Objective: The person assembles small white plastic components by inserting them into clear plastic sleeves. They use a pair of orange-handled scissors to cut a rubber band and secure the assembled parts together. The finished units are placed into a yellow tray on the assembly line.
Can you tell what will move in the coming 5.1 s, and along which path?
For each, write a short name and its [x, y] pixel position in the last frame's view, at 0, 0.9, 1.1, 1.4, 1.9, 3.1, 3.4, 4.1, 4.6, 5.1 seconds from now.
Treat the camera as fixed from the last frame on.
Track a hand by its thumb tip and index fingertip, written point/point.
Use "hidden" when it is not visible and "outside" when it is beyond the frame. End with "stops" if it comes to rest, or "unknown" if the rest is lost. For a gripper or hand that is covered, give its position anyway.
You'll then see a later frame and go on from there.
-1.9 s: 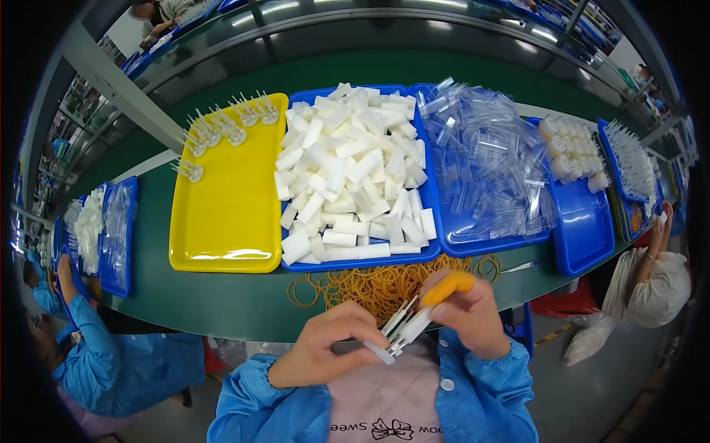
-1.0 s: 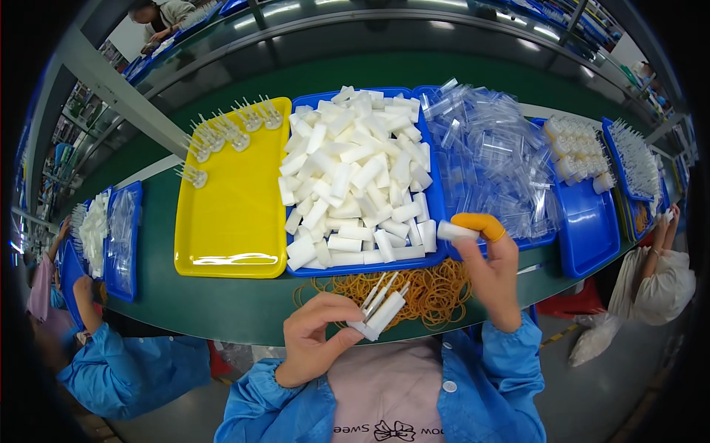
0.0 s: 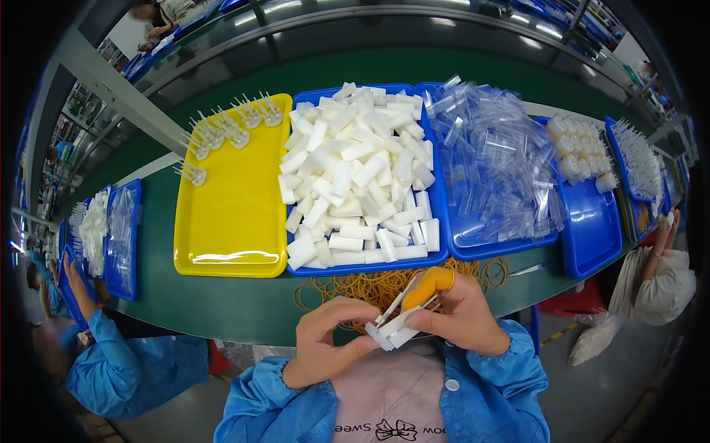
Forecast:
white pronged plastic holder: [390, 323] [370, 316] [381, 320] [389, 327] [403, 331] [407, 330] [405, 327] [394, 314] [396, 313] [398, 299]
white foam piece: [399, 323] [380, 315] [391, 320] [399, 325] [414, 327] hidden hidden hidden hidden hidden
white foam piece: [430, 235] [440, 251] [427, 263] [431, 265] [432, 267] [431, 294] [428, 287] [417, 274] [408, 303] [404, 292]
left hand: [378, 342]/[374, 314] [346, 330]/[351, 319] [361, 335]/[360, 327] [371, 345]/[369, 344] [377, 350]/[385, 353] [389, 365]/[394, 366] [384, 363]/[387, 362] [378, 355]/[379, 355] [378, 346]/[378, 346] [390, 316]/[380, 289]
right hand: [406, 324]/[404, 304] [437, 247]/[437, 224] [426, 259]/[416, 237] [430, 260]/[423, 237] [432, 259]/[425, 241] [428, 280]/[432, 290] [428, 263]/[418, 282] [418, 258]/[417, 264] [420, 284]/[415, 283] [414, 270]/[408, 267]

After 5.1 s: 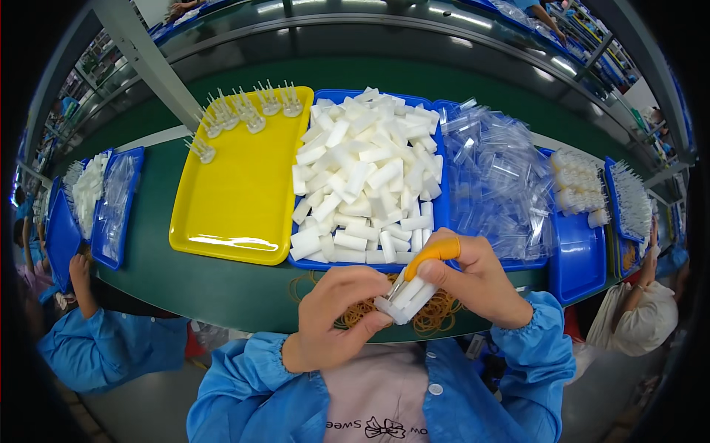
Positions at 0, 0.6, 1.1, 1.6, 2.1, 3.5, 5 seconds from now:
white pronged plastic holder: [402, 299] [354, 283] [355, 284] [375, 301] [379, 295] [370, 290] [382, 312]
white foam piece: [408, 292] [357, 271] hidden hidden hidden hidden hidden
white foam piece: hidden [416, 241] [403, 232] [398, 243] [409, 261] hidden hidden
left hand: [390, 315]/[387, 287] [350, 306]/[343, 278] [346, 305]/[340, 278] [359, 325]/[370, 312] [361, 324]/[377, 317] [359, 309]/[364, 293] [352, 338]/[378, 329]
right hand: [421, 273]/[413, 269] [397, 253]/[401, 231] [402, 243]/[394, 219] [405, 233]/[390, 220] [420, 264]/[403, 241] [394, 207]/[380, 170] [427, 263]/[419, 249]

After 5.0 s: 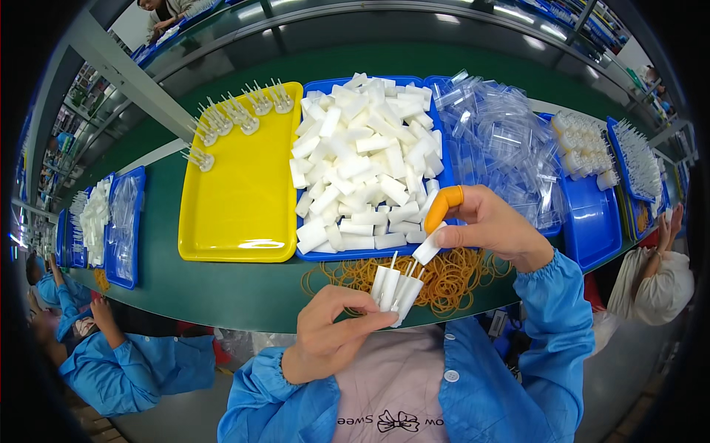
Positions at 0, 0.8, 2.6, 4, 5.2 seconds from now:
white pronged plastic holder: [395, 297] [401, 298] [386, 277] [392, 281] [387, 293]
white foam piece: [430, 245] [408, 304] hidden hidden hidden
clear plastic sleeve: hidden hidden [460, 251] [485, 264] [435, 291]
left hand: [368, 326]/[392, 314] [379, 312]/[383, 298] [384, 303]/[373, 261] [390, 308]/[380, 278] [396, 316]/[387, 292]
right hand: [435, 241]/[426, 228] [411, 306]/[411, 288] [465, 261]/[459, 237] [480, 280]/[502, 253] [442, 296]/[454, 270]

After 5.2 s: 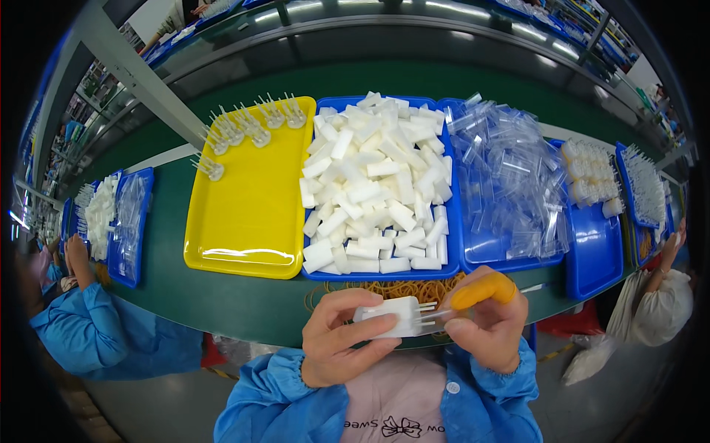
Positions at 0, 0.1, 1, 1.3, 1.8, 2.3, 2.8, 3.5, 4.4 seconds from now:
white pronged plastic holder: [388, 318] [386, 317] [400, 306] [400, 315] [403, 310] [393, 297] [393, 296] [416, 307] [412, 292]
clear plastic sleeve: [435, 320] [432, 318] [447, 301] [427, 324] [415, 323] [398, 308] [401, 308] hidden hidden
clear plastic sleeve: hidden hidden hidden hidden hidden hidden [487, 228] [466, 283] [438, 294]
left hand: [396, 339]/[389, 318] [394, 335]/[390, 318] [385, 331]/[379, 287] [387, 346]/[376, 308] [390, 340]/[377, 303] [373, 317]/[364, 287] [379, 322]/[364, 288] [409, 339]/[406, 294] [393, 315]/[391, 273]
right hand: [441, 325]/[455, 301] [438, 325]/[452, 301] [462, 303]/[470, 284] [448, 324]/[459, 309] [446, 319]/[448, 302] [493, 235]/[483, 225] [502, 228]/[506, 206] [476, 290]/[477, 258] [467, 290]/[473, 271]

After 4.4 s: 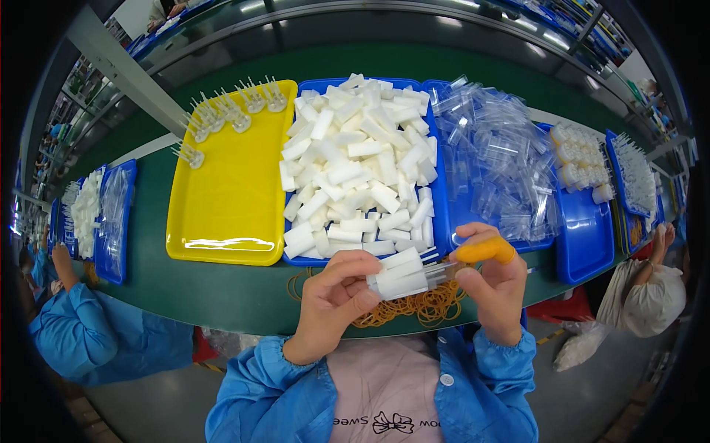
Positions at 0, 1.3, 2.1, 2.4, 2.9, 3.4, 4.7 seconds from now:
white pronged plastic holder: [397, 277] [394, 282] [405, 291] [408, 285] [407, 282] [398, 284] [388, 274]
clear plastic sleeve: [425, 278] [405, 294] hidden hidden hidden hidden hidden
clear plastic sleeve: hidden [486, 218] [451, 273] [447, 269] [435, 282] [413, 293] [396, 286]
left hand: [378, 301]/[374, 257] [376, 309]/[366, 272] [392, 324]/[378, 289] [398, 317]/[399, 277] [391, 308]/[386, 273] [382, 311]/[377, 273] [366, 300]/[357, 264]
right hand: [455, 274]/[461, 254] [496, 219]/[501, 202] [464, 255]/[471, 248] [458, 253]/[468, 246] [453, 270]/[462, 255] [443, 293]/[453, 275] [503, 185]/[491, 181]

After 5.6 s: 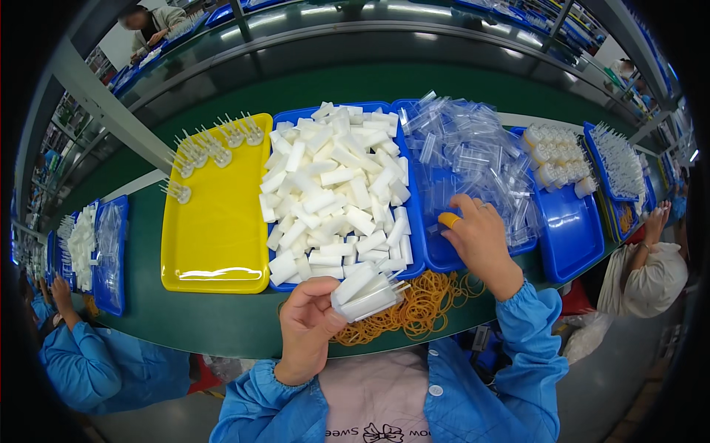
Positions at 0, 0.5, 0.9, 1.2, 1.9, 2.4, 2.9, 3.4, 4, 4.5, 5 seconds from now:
white pronged plastic holder: [364, 293] [374, 299] [384, 309] [392, 311] [388, 295] [395, 310] [390, 298] [381, 299] [375, 292] [386, 301] [393, 305]
clear plastic sleeve: hidden [445, 269] [429, 285] [426, 286] [412, 292] [408, 307] [399, 304] [390, 302] hidden hidden hidden
clear plastic sleeve: hidden hidden hidden hidden hidden hidden hidden hidden [458, 213] [454, 266] [429, 283]
left hand: [343, 317]/[334, 283] [361, 327]/[344, 290] [372, 339]/[355, 304] [381, 341]/[378, 301] [374, 323]/[364, 286] [374, 334]/[370, 301] [374, 322]/[367, 291] [372, 327]/[363, 287] [361, 319]/[354, 281] [378, 331]/[357, 287] [393, 339]/[386, 298]
right hand: [450, 234]/[447, 218] [461, 265]/[453, 247] [445, 281]/[436, 263] [439, 284]/[432, 263] [438, 293]/[436, 266] [425, 316]/[434, 297] [416, 303]/[425, 283] [409, 308]/[411, 281] [467, 221]/[470, 199] [455, 279]/[473, 236] [432, 294]/[450, 257]

